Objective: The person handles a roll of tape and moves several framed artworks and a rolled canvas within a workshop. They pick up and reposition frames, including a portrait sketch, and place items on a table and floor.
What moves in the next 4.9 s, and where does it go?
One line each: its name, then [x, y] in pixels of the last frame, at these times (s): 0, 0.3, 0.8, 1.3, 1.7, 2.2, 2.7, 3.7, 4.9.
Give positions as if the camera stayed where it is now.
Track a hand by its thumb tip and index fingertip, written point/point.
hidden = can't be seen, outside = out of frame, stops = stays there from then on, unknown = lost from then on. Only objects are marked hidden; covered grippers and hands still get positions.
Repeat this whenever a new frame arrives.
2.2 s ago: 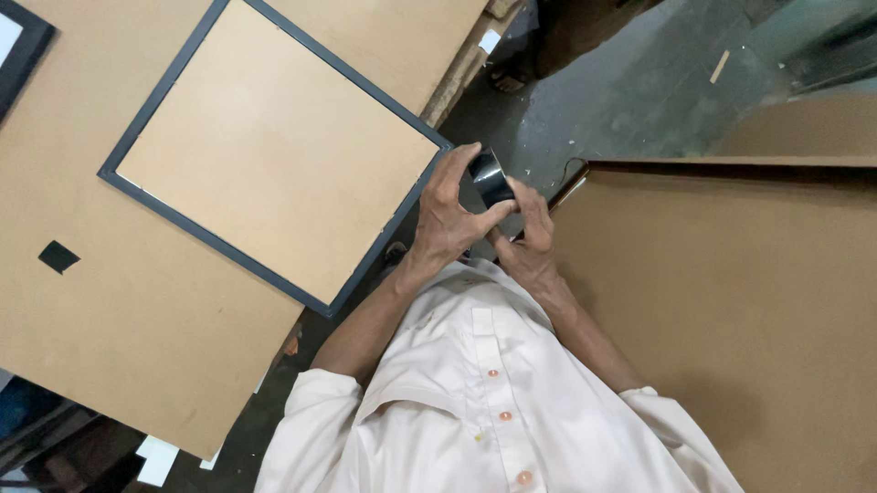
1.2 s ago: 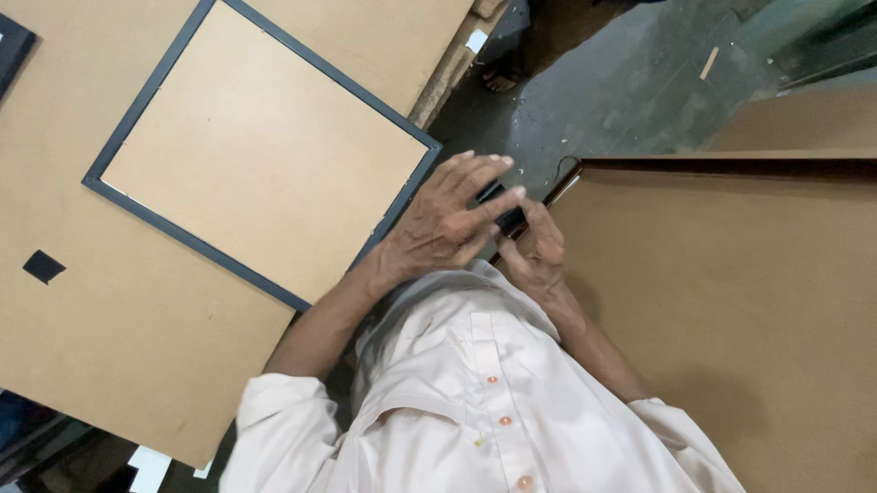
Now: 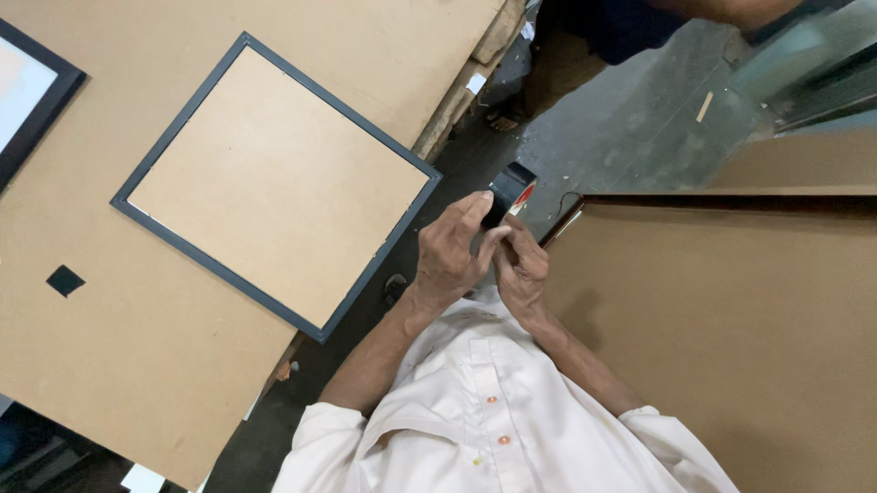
black tape roll: [510, 193] [505, 196] [503, 194] [498, 194] [497, 196] [497, 200] [483, 218] [477, 218] [466, 215]
left hand: [507, 230]/[488, 200] [506, 235]/[471, 187] [505, 236]/[467, 191] [504, 230]/[468, 190] [501, 238]/[453, 185] [466, 217]/[466, 202] [449, 237]/[447, 232] [445, 232]/[443, 236] [445, 203]/[441, 200]
right hand: [499, 241]/[499, 221] [498, 242]/[498, 220] [498, 241]/[496, 222] [495, 238]/[490, 221] [494, 240]/[491, 222] [487, 242]/[491, 228] [480, 258]/[479, 242] [480, 257]/[476, 241] [475, 240]/[473, 230]

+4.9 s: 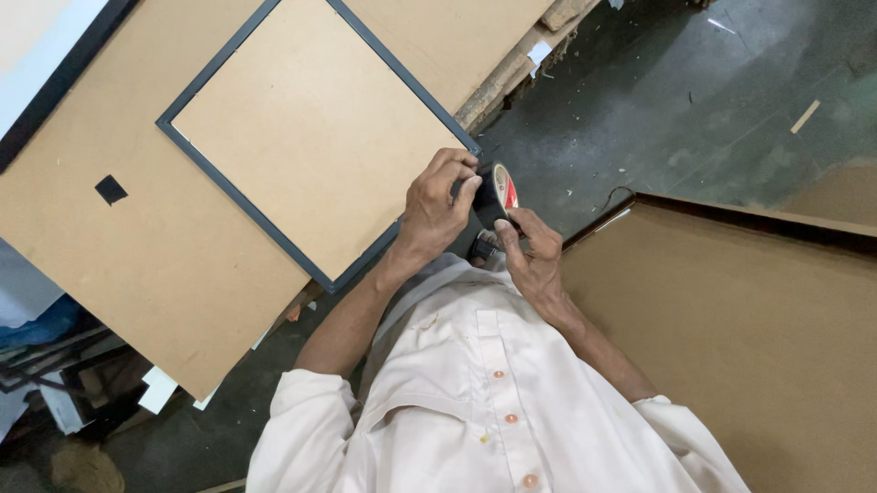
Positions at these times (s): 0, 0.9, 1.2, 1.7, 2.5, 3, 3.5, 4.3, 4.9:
black tape roll: [496, 196] [498, 192] [496, 192] [499, 192] [501, 185] [494, 185] [493, 180] [512, 183] [520, 187]
left hand: [476, 179]/[472, 176] [497, 221]/[460, 167] [491, 223]/[462, 188] [492, 227]/[456, 179] [472, 215]/[427, 165] [459, 194]/[443, 172] [460, 183]/[445, 162] [484, 202]/[463, 168] [484, 188]/[465, 163]

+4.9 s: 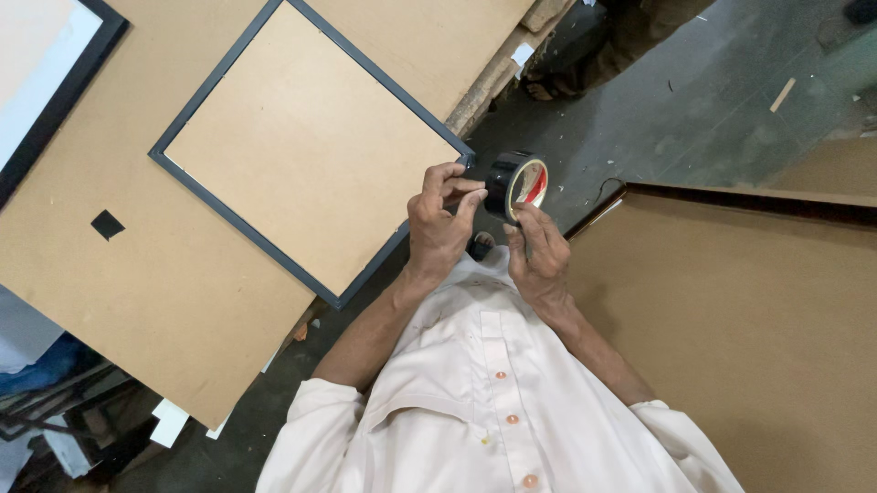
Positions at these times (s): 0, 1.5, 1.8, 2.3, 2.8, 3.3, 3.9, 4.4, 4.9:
black tape roll: [517, 186] [501, 198] [503, 203] [524, 216] [522, 187] [460, 26] stops
crumpled black tape scrap: hidden [479, 159] [484, 153] [422, 136] [425, 184] [430, 170] [488, 164] [537, 159] [531, 158]
left hand: [481, 191]/[460, 167] [479, 170]/[467, 161] [479, 157]/[473, 149] [404, 142]/[400, 137] [402, 146]/[411, 170] [417, 159]/[394, 135] [558, 220]/[548, 142] [528, 148]/[536, 133] [536, 188]/[532, 151]
right hand: [508, 226]/[516, 211] [495, 224]/[514, 198] [499, 232]/[513, 200] [508, 225]/[522, 202] [507, 205]/[528, 172] [427, 88]/[433, 49] [616, 112]/[564, 56] [530, 167]/[541, 141] [534, 169]/[537, 152]

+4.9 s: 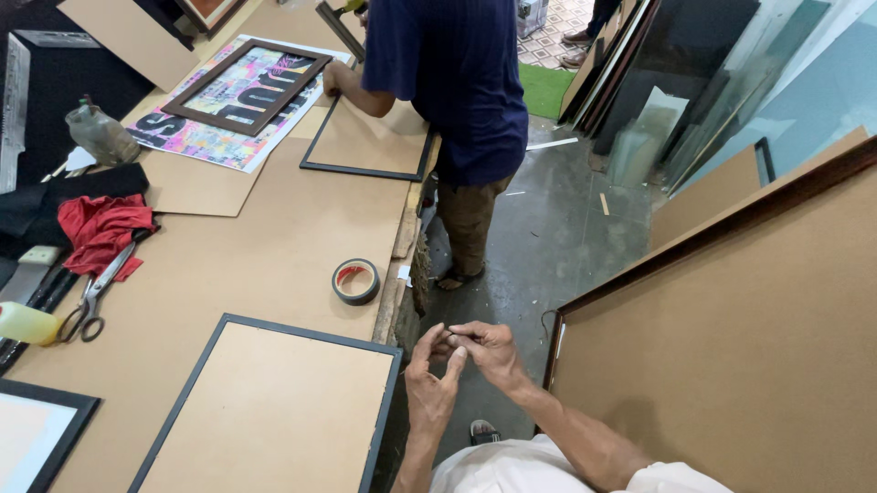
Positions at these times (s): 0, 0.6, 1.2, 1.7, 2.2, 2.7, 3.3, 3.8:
black tape roll: [356, 281] [356, 281] [356, 281] [356, 281] [356, 281] [412, 302] [450, 316] [469, 311]
left hand: [460, 350]/[441, 327] [434, 352]/[423, 328] [430, 339]/[422, 317] [457, 305]/[454, 269] [416, 317]/[405, 295] [415, 327]/[412, 309] [480, 325]/[432, 296] [496, 331]/[449, 292]
right hand: [457, 339]/[451, 327] [457, 342]/[466, 325] [452, 354]/[460, 304] [509, 356]/[471, 329] [622, 305]/[646, 286] [470, 338]/[450, 295] [467, 341]/[470, 308] [489, 338]/[488, 310]

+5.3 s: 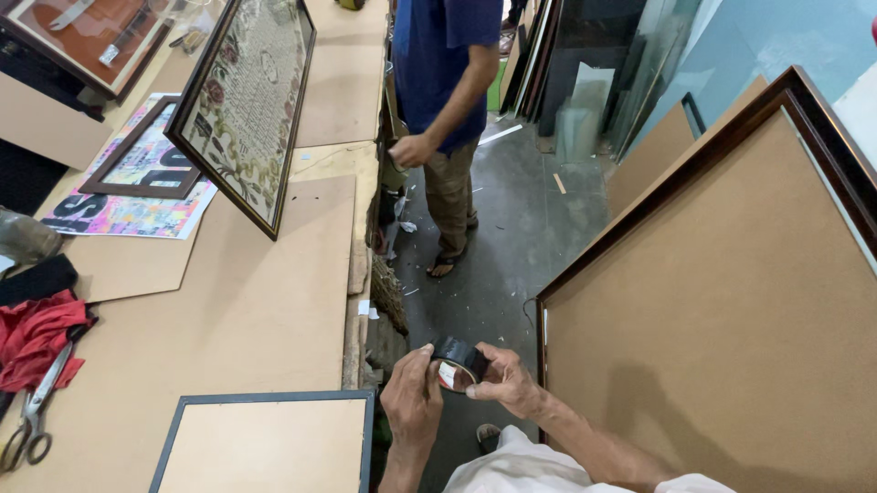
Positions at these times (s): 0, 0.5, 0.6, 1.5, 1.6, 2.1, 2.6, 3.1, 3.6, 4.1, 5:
black tape roll: [459, 366] [470, 359] [468, 357] [446, 354] [443, 354] [436, 366] [451, 349] [448, 357] [432, 376] [427, 393] [398, 471]
left hand: [435, 360]/[426, 345] [451, 371]/[451, 338] [459, 387]/[448, 337] [454, 383]/[423, 345] [453, 383]/[423, 349] [448, 387]/[421, 362] [455, 378]/[422, 341] [454, 383]/[428, 354] [447, 399]/[419, 377] [441, 417]/[412, 407] outside/[352, 472]
right hand: [470, 393]/[466, 370] [475, 386]/[471, 371] [475, 383]/[469, 368] [463, 388]/[452, 347] [462, 389]/[449, 352] [460, 392]/[447, 355] [459, 384]/[451, 352] [461, 392]/[449, 350] [447, 408]/[432, 371] [446, 426]/[430, 383] outside/[414, 457]

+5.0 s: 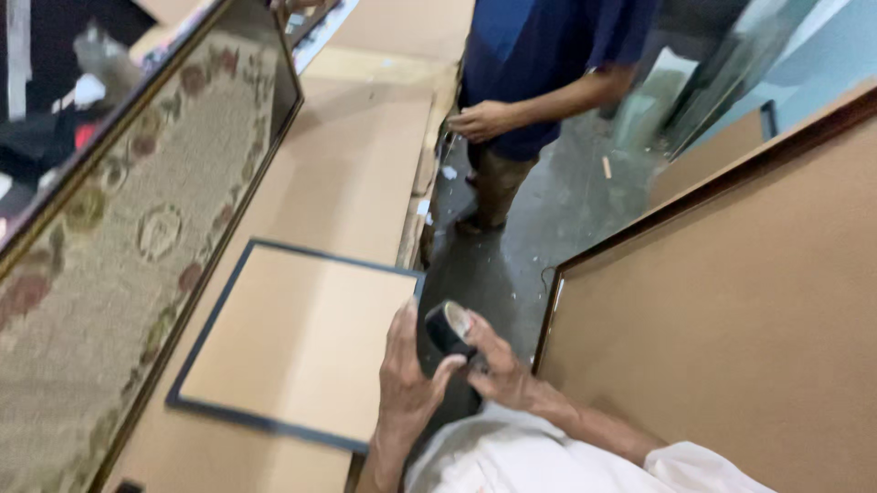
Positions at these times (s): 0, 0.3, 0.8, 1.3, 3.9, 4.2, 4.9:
black tape roll: [451, 330] [457, 324] [457, 324] [416, 433] [495, 328] [477, 321] [463, 331]
large framed floral calligraphy: [151, 240] [151, 240] [151, 240] [149, 273] hidden [139, 243] [141, 261]
left hand: [459, 362]/[418, 314] [468, 355]/[427, 318] [263, 353]/[206, 360] [86, 228]/[60, 206] unknown
right hand: [460, 368]/[461, 328] [468, 361]/[465, 320] [472, 354]/[470, 333] [453, 450]/[427, 426] [516, 348]/[506, 334] [501, 341]/[491, 326] [488, 346]/[475, 332]

